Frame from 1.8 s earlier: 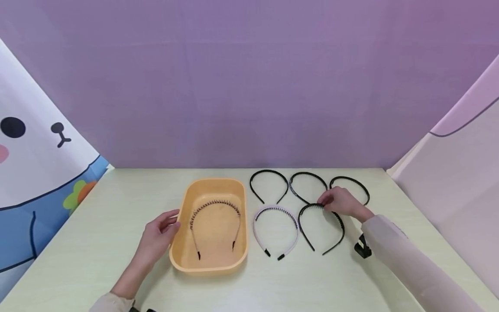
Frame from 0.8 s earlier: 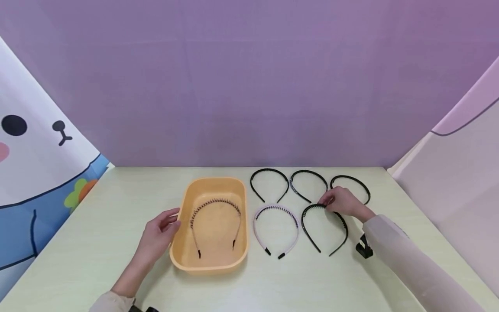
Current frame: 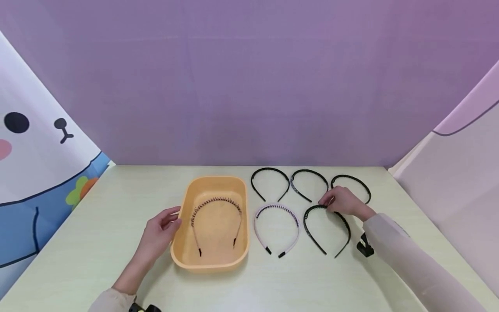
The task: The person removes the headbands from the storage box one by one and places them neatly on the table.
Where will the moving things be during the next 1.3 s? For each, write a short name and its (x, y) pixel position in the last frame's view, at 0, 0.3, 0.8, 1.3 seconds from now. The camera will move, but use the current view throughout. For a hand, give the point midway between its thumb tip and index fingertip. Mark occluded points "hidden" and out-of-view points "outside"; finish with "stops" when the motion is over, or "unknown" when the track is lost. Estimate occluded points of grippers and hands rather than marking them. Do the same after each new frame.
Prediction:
right hand: (323, 208) (323, 208) (324, 204) (315, 197)

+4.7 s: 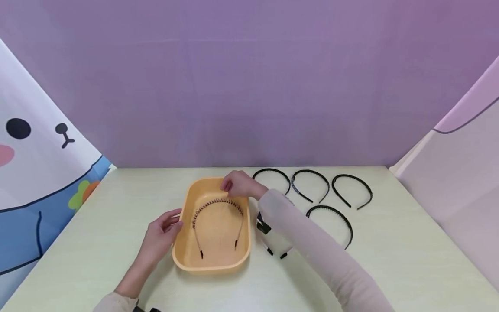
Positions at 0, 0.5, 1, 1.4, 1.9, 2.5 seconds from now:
right hand: (224, 194) (221, 198) stops

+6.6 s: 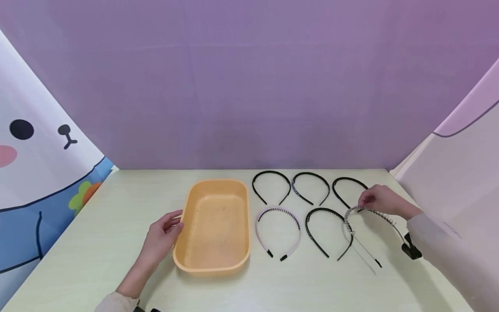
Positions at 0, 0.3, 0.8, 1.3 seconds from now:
spiral wire headband: (375, 232) (383, 236) stops
right hand: (361, 208) (368, 213) (372, 216) (372, 216)

